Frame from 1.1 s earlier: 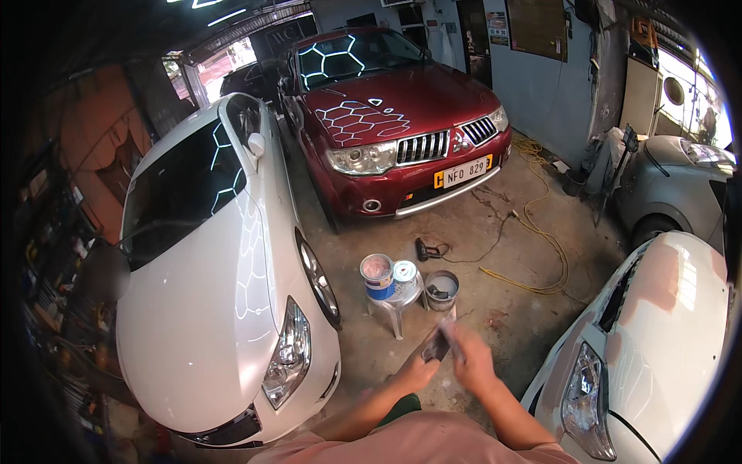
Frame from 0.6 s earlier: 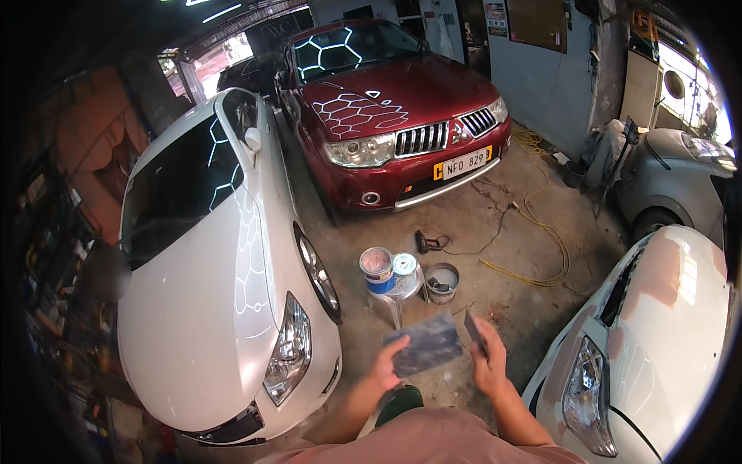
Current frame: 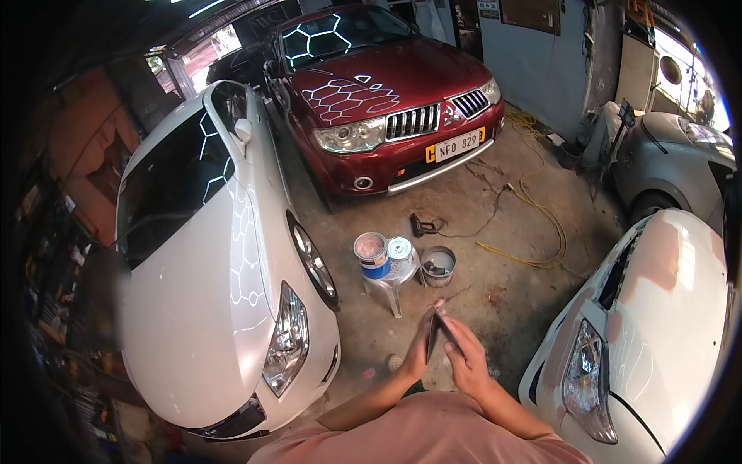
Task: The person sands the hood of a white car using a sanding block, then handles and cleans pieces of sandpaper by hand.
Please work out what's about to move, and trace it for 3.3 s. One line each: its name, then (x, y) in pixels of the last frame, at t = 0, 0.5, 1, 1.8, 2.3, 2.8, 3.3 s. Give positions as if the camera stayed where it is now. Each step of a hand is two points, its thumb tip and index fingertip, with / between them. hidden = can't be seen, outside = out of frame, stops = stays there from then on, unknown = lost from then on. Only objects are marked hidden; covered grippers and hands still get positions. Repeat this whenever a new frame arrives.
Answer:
dark gray sandpaper sheet: (432, 335) (433, 334) (424, 342) (437, 339) (445, 297) (439, 317) (412, 267)
pale pinkish sandpaper sheet: (448, 332) (454, 316) (444, 323) (492, 303) (459, 339) (466, 318) (424, 266)
left hand: (442, 337)/(435, 308) (439, 351)/(443, 326) (433, 362)/(439, 333) (426, 348)/(426, 338) (433, 322)/(439, 318) (398, 283)/(405, 295) (376, 357)/(385, 355)
right hand: (448, 346)/(449, 320) (458, 343)/(452, 319) (444, 336)/(444, 312) (505, 287)/(515, 273) (469, 323)/(464, 317) (467, 303)/(468, 306) (422, 265)/(428, 267)

